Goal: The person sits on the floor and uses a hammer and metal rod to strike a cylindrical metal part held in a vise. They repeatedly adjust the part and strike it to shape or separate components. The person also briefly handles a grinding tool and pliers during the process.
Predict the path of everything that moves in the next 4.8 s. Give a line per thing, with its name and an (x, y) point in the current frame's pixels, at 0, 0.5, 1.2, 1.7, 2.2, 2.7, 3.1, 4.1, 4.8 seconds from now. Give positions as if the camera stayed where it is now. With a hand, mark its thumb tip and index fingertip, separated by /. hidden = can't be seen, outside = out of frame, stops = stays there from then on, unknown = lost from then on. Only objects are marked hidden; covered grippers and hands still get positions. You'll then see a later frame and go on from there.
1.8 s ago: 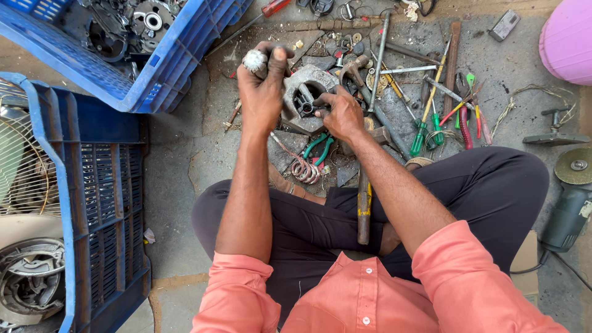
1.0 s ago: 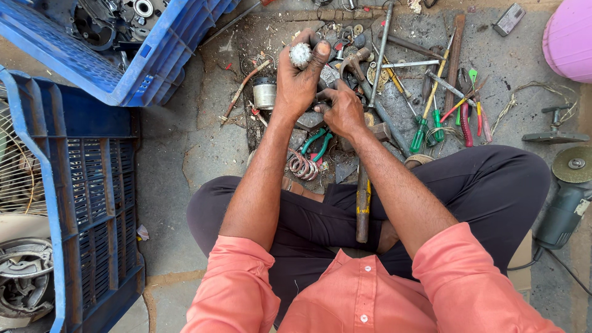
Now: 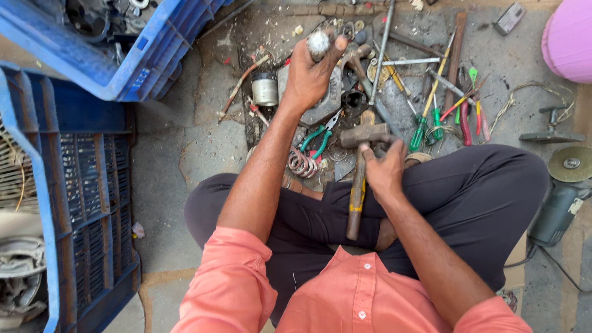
heavy hammer with yellow-banded wooden handle: (362, 168) (359, 162) (401, 69) (415, 39) (446, 7) (406, 46) (368, 120) (344, 135) (326, 130)
steel punch rod with mushroomed head: (319, 50) (315, 50) (325, 57) (330, 44) (328, 42) (308, 28) (305, 21) (290, 16) (286, 6)
left hand: (344, 42)/(334, 58) (339, 43)/(331, 60) (349, 50)/(335, 69) (352, 49)/(336, 63) (347, 50)/(343, 62) (333, 31)/(315, 48) (329, 26)/(315, 36) (309, 1)/(304, 37) outside/(304, 26)
right hand: (365, 147)/(387, 139) (352, 158)/(352, 161) (414, 92)/(401, 61) (443, 53)/(424, 39) (477, 44)/(459, 26) (433, 70)/(416, 69) (373, 131)/(370, 135) (342, 146)/(348, 149) (323, 143)/(333, 144)

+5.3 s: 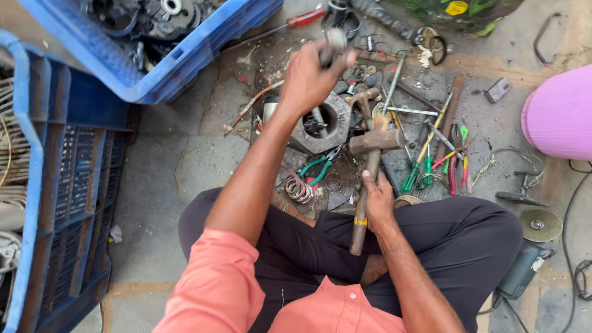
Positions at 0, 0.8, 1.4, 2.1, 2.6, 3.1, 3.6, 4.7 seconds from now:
heavy hammer with yellow-banded wooden handle: (371, 171) (370, 183) (369, 183) stops
steel punch rod with mushroomed head: (328, 53) (289, 127) (292, 133) (293, 134) (295, 121) (291, 129) (298, 133) (299, 121)
left hand: (350, 62)/(338, 60) (315, 129)/(311, 120) (315, 139)/(315, 129) (316, 140)/(314, 125) (315, 137)/(305, 108) (303, 132)/(306, 122) (322, 139)/(316, 130) (324, 142)/(304, 105)

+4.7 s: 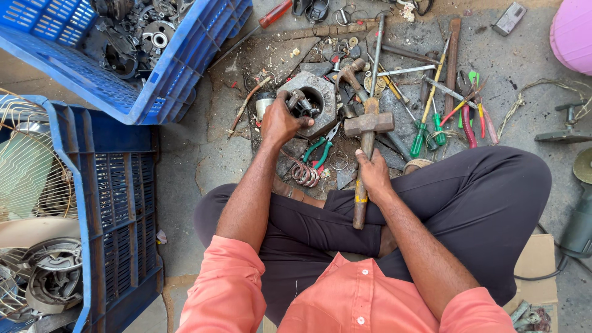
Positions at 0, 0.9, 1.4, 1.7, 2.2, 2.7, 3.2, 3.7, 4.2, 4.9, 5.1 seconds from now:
steel punch rod with mushroomed head: (285, 111) (277, 111) (287, 110) (286, 111) (284, 114) (287, 116) (286, 114) (282, 101) (283, 79) (293, 71) (296, 72)
small cylindrical metal part with shaft: (306, 106) (307, 106) (316, 108) (312, 112) (310, 112) (312, 112) (313, 115) (311, 110) (312, 110) (317, 112) (319, 113)
left hand: (313, 124)/(288, 95) (310, 124)/(285, 90) (325, 110)/(303, 89) (316, 102)/(290, 86) (311, 112)/(299, 104) (312, 129)/(304, 105) (304, 122)/(306, 105) (304, 103)/(299, 91) (304, 67)/(312, 71) (312, 63)/(320, 70) (316, 67)/(323, 71)
right hand: (358, 152)/(360, 155) (326, 135)/(316, 116) (319, 134)/(318, 120) (317, 134)/(316, 117) (315, 137)/(315, 116) (315, 132)/(319, 116) (313, 131)/(317, 119) (309, 147)/(316, 119) stops

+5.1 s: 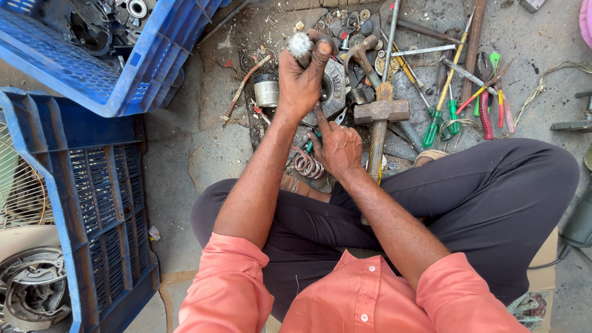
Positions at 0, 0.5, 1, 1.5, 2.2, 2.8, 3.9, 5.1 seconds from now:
heavy hammer with yellow-banded wooden handle: (377, 144) (375, 143) (394, 131) (367, 88) (454, 35) outside (432, 47) (420, 168)
steel punch rod with mushroomed head: (302, 52) (302, 49) (303, 53) (318, 71) (319, 68) (319, 67) (313, 54) (265, 104)
small cylindrical metal part with shaft: (322, 95) hidden hidden hidden hidden hidden hidden (304, 81)
left hand: (328, 46)/(333, 50) (326, 42)/(327, 57) (337, 54)/(322, 65) (337, 69)/(338, 72) (336, 63)/(337, 69) (339, 65)/(330, 78) (333, 54)/(326, 70) (300, 102)/(295, 90)
right hand: (309, 135)/(316, 102) (371, 145)/(390, 135) (372, 145)/(379, 140) (361, 133)/(383, 81) (387, 99)/(385, 78) (403, 103)/(416, 102) (447, 61)/(435, 82) (420, 159)/(407, 174)

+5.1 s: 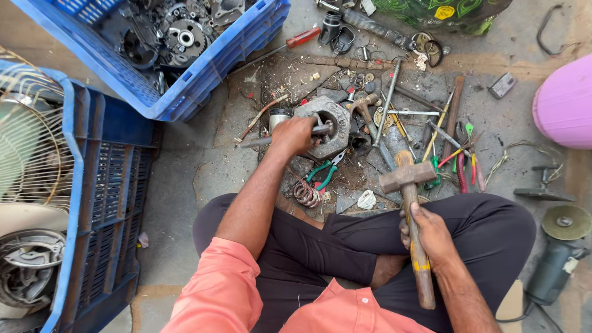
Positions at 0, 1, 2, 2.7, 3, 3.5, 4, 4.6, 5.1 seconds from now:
heavy hammer with yellow-banded wooden handle: (413, 211) (406, 212) (404, 212) (402, 211) (402, 208) (401, 207) (401, 207) (405, 216) (405, 212)
steel punch rod with mushroomed head: (284, 137) (306, 140) (299, 146) (300, 143) (303, 133) (307, 119) (328, 133) (373, 172) (375, 157)
left hand: (315, 140)/(312, 129) (326, 144)/(324, 134) (317, 146)/(319, 141) (322, 146)/(321, 135) (327, 135)/(322, 127) (327, 113)/(329, 117) (354, 130)/(334, 139) (378, 179)/(387, 166) (392, 161)/(383, 154)
right hand: (414, 202)/(402, 216) (404, 204)/(395, 215) stops

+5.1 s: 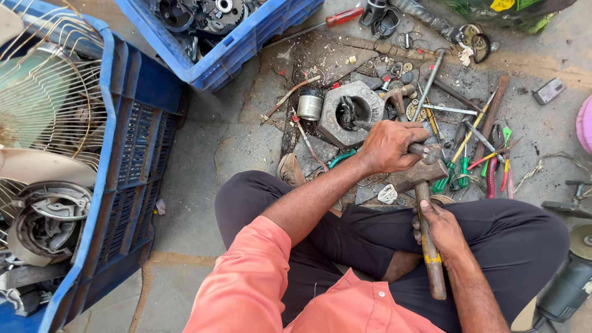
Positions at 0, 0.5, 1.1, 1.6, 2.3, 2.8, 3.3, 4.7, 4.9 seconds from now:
heavy hammer with yellow-banded wooden handle: (426, 208) (446, 211) (481, 179) (468, 168) (423, 213) (422, 208) stops
steel punch rod with mushroomed head: (407, 147) (409, 127) (420, 134) (407, 122) (305, 111) (312, 113) (296, 116) stops
left hand: (426, 152)/(416, 144) (422, 129)/(416, 120) (425, 131)/(425, 129) (411, 124)/(410, 121) (342, 121)/(331, 84) (339, 123)/(345, 99) (328, 119)/(319, 101) (320, 123)/(316, 108) (328, 124)/(325, 105)
right hand: (423, 200)/(414, 214) (443, 214)/(431, 217) (466, 199)/(461, 192) (454, 186)/(446, 182) (423, 205)/(412, 213) (421, 201)/(411, 207) (421, 198)/(413, 205) stops

